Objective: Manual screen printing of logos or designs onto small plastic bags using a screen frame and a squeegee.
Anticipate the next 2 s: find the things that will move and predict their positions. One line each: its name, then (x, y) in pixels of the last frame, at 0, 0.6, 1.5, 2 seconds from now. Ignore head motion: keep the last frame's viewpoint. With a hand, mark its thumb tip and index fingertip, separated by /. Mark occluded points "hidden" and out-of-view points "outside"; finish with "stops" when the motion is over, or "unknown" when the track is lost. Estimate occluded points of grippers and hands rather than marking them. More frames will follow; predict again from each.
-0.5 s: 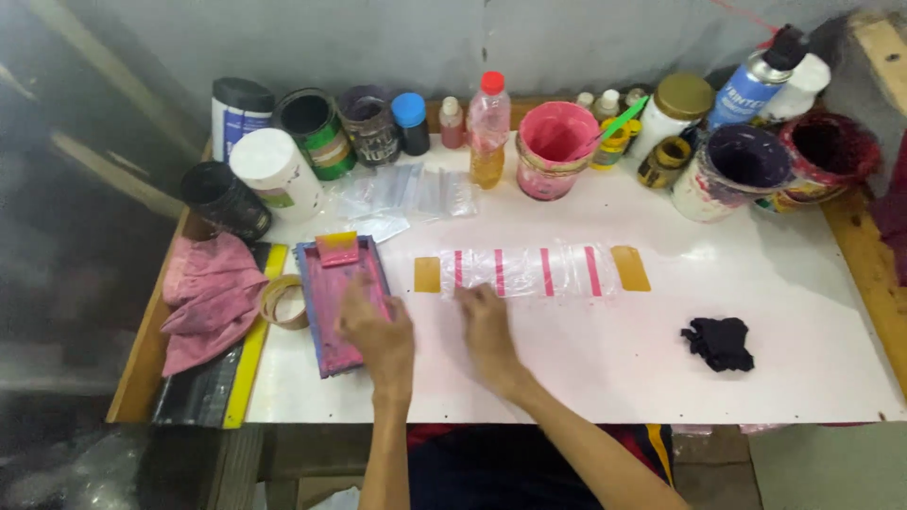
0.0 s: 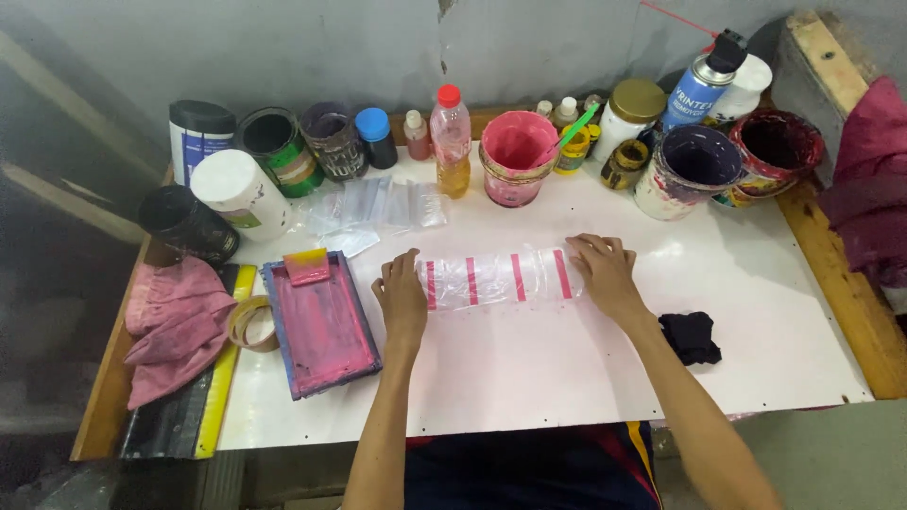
left hand: (409, 283)/(416, 254) (419, 271)/(424, 264) (406, 277)/(420, 262) (409, 273)/(416, 272)

